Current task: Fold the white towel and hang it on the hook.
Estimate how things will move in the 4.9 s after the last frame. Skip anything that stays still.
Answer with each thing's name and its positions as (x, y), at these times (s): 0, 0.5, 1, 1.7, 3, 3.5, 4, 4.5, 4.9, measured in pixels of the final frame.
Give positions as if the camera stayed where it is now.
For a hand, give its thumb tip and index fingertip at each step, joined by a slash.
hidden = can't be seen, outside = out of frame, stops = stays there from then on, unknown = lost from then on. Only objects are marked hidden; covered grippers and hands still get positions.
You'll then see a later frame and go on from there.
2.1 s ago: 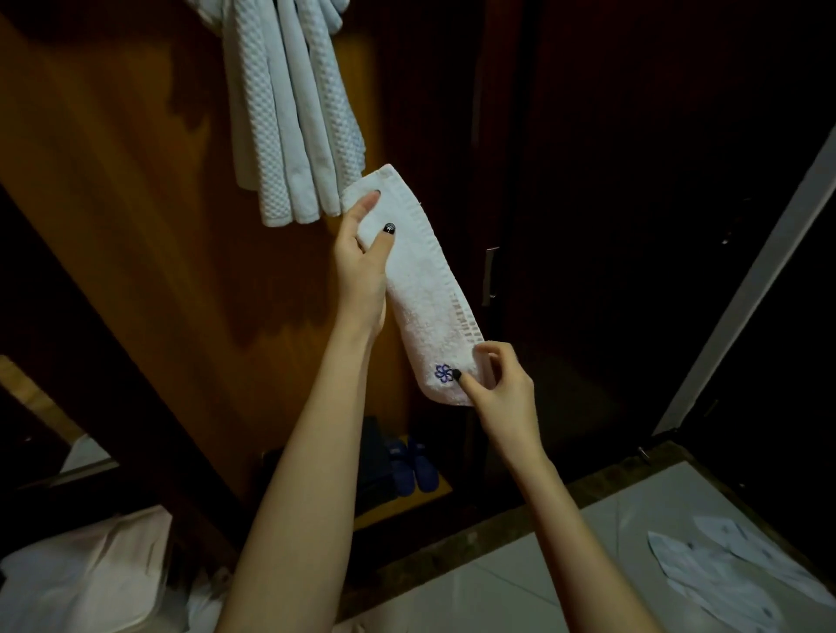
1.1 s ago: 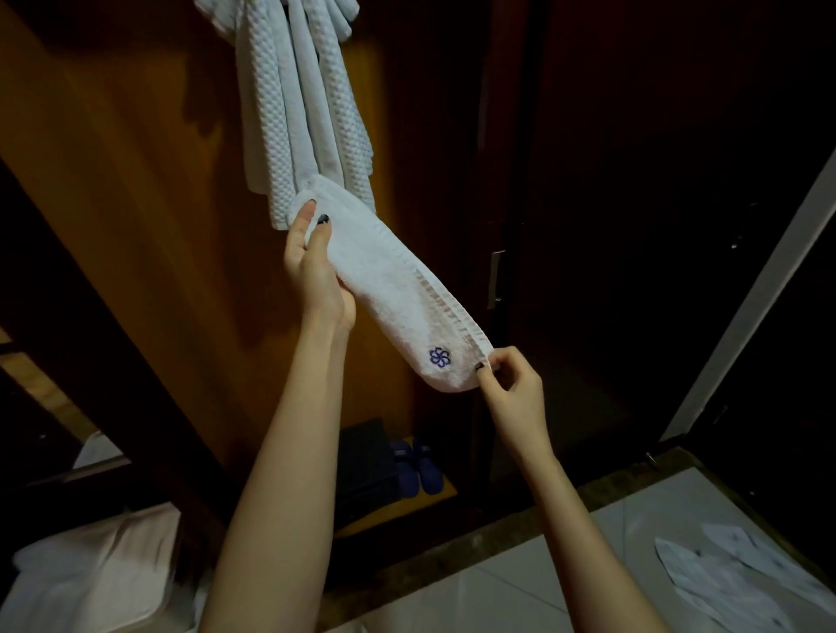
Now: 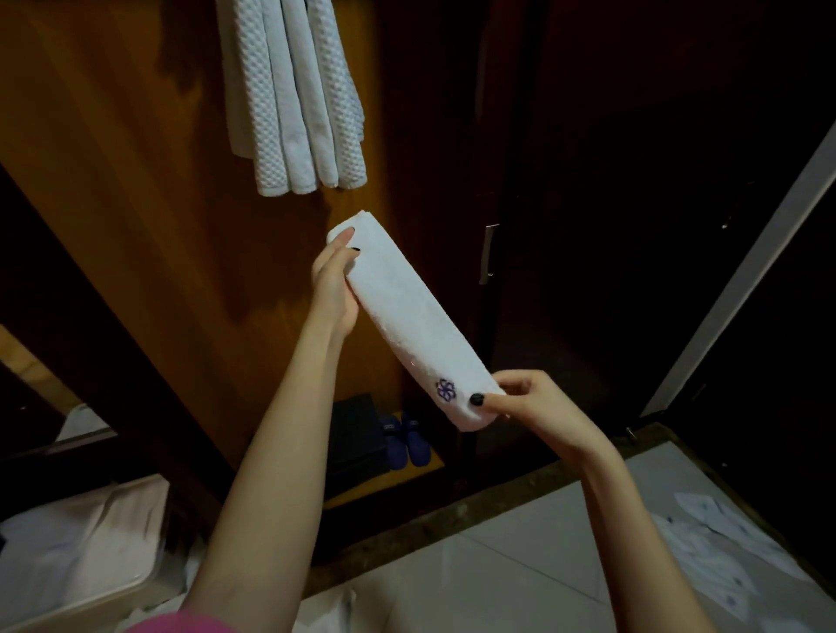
white towel with blue flower: (414, 320) (389, 293) (364, 278) (322, 178) outside outside outside outside outside
left hand: (358, 246)/(358, 235) (347, 196)/(372, 182) (285, 187)/(294, 185) (239, 156)/(213, 150) outside outside outside outside (396, 29)/(404, 4)
right hand: (473, 398)/(468, 399) (422, 387)/(415, 405) (441, 345)/(450, 366) (440, 209)/(416, 204) outside outside outside outside (441, 67)/(436, 36)

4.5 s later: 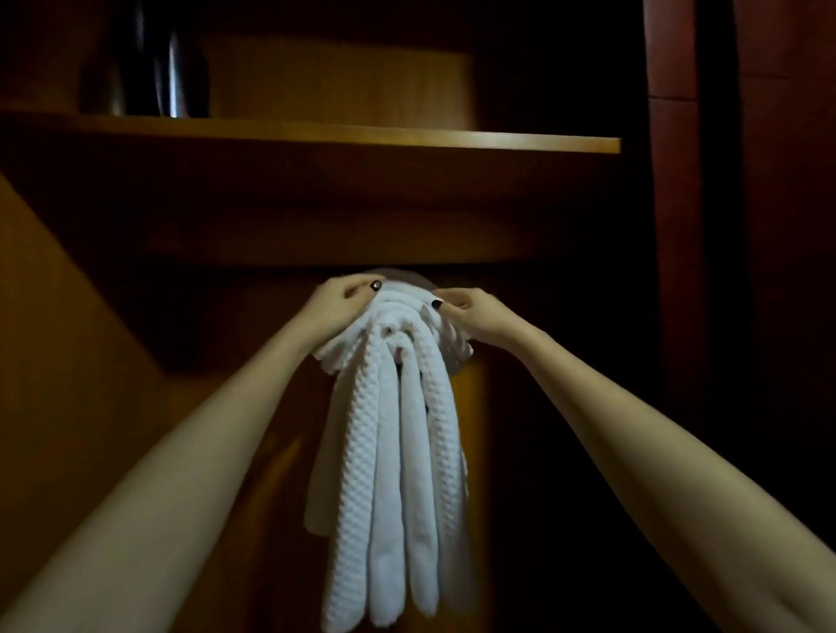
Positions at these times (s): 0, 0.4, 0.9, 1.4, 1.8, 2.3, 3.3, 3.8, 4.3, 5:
white towel with blue flower: (402, 287) (410, 306) hidden hidden hidden hidden hidden hidden hidden hidden
left hand: (376, 285)/(385, 280) (556, 485)/(553, 434) outside unknown
right hand: (433, 302)/(431, 292) (614, 512)/(593, 459) outside unknown

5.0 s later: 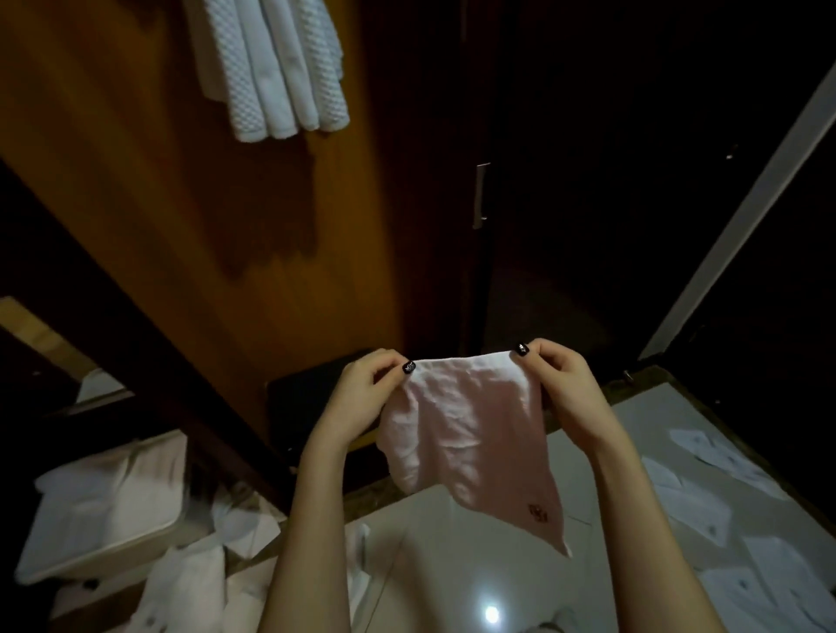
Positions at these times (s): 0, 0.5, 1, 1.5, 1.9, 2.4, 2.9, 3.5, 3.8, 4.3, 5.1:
white towel with red flower: (470, 431) (412, 450) (415, 467) (409, 441) (410, 464) (436, 456) (409, 438) (406, 453) (411, 465) (426, 425) (417, 453)
left hand: (409, 363)/(416, 380) (410, 374)/(377, 398) (384, 382)/(350, 402) (368, 381)/(344, 393) (350, 389)/(352, 373) (415, 398)/(417, 400) (393, 381)/(394, 389) (393, 376)/(379, 383) (395, 370)/(385, 373) (400, 364)/(404, 358) (397, 369)/(391, 342)
right hand: (512, 351)/(528, 377) (467, 384)/(462, 388) (448, 379)/(458, 389) (455, 370)/(464, 377) (441, 385)/(442, 389) (438, 391)/(439, 391) (434, 371)/(425, 356) (412, 365)/(405, 354) (415, 368)/(408, 362) (433, 358)/(428, 342) (421, 376)/(420, 371)

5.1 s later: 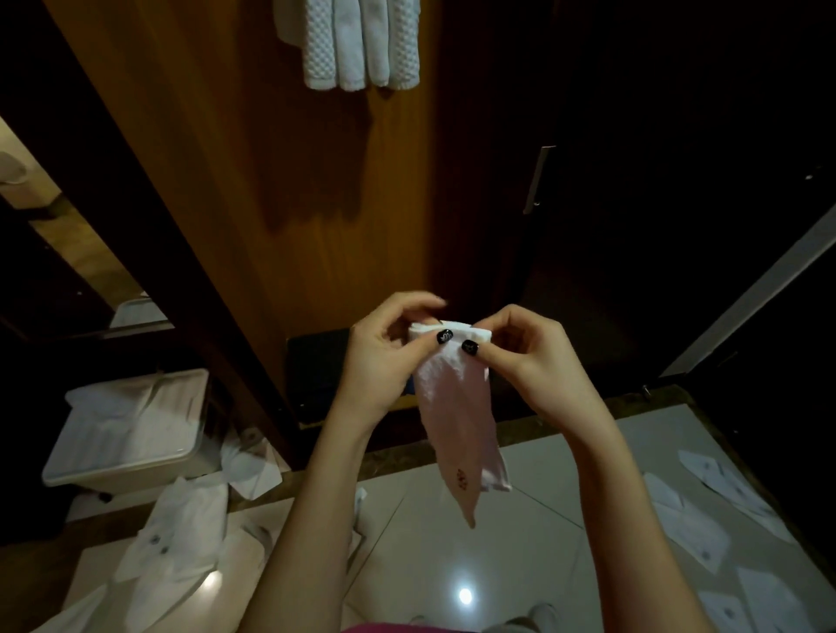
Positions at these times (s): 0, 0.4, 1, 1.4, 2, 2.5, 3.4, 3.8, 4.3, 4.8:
white towel with red flower: (457, 415) (460, 338) (476, 166) (465, 187) (473, 207) (447, 191) (377, 15) outside outside outside
left hand: (444, 332)/(446, 303) (459, 284)/(462, 237) (458, 65)/(456, 11) (408, 101)/(399, 65) (442, 95)/(441, 72) (394, 72)/(392, 58) outside outside outside outside
right hand: (468, 343)/(468, 338) (490, 249)/(492, 243) (482, 243)/(507, 259) (537, 250)/(532, 286) (506, 305)/(501, 317) (502, 290)/(498, 298) (521, 10)/outside outside outside outside

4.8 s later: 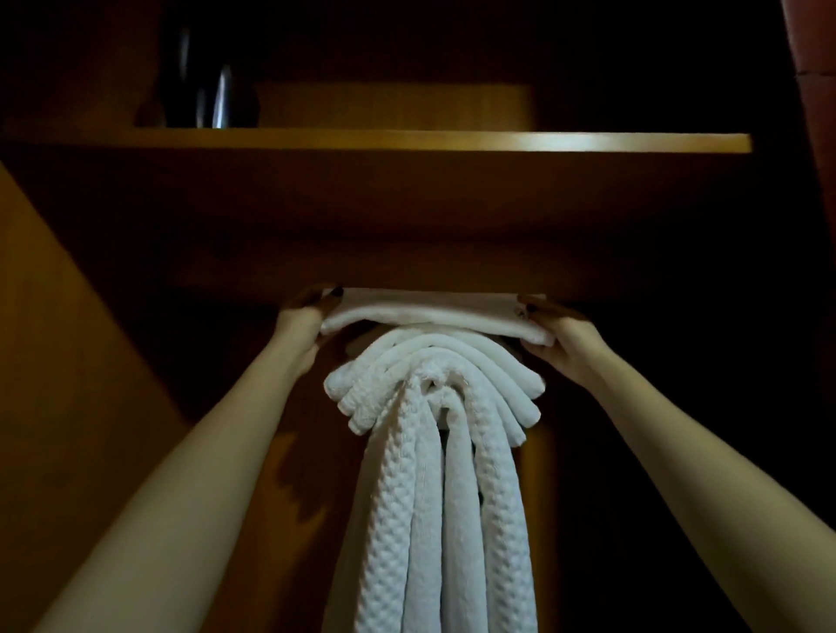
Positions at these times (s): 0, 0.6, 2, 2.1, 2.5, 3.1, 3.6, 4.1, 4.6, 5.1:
white towel with red flower: (435, 308) (434, 317) (440, 330) (440, 330) (440, 330) hidden hidden hidden hidden hidden
left hand: (337, 292)/(336, 282) (364, 310)/(368, 295) (429, 393)/(441, 361) (476, 470)/(489, 422) unknown
right hand: (525, 310)/(516, 299) (517, 319)/(522, 354) (524, 416)/(521, 381) (593, 529)/(579, 463) unknown

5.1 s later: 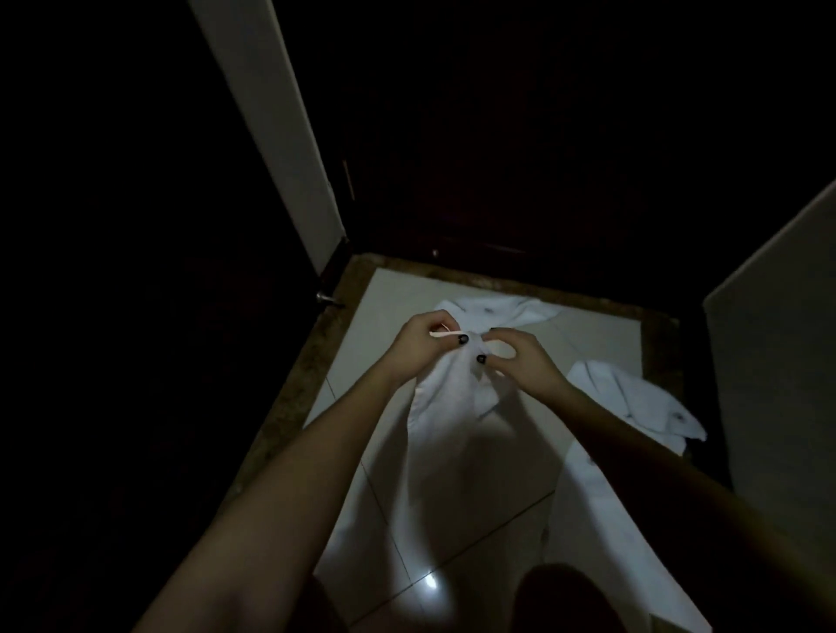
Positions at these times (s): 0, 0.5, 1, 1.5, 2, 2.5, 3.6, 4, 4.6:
right hand: (480, 357)/(481, 335) outside unknown

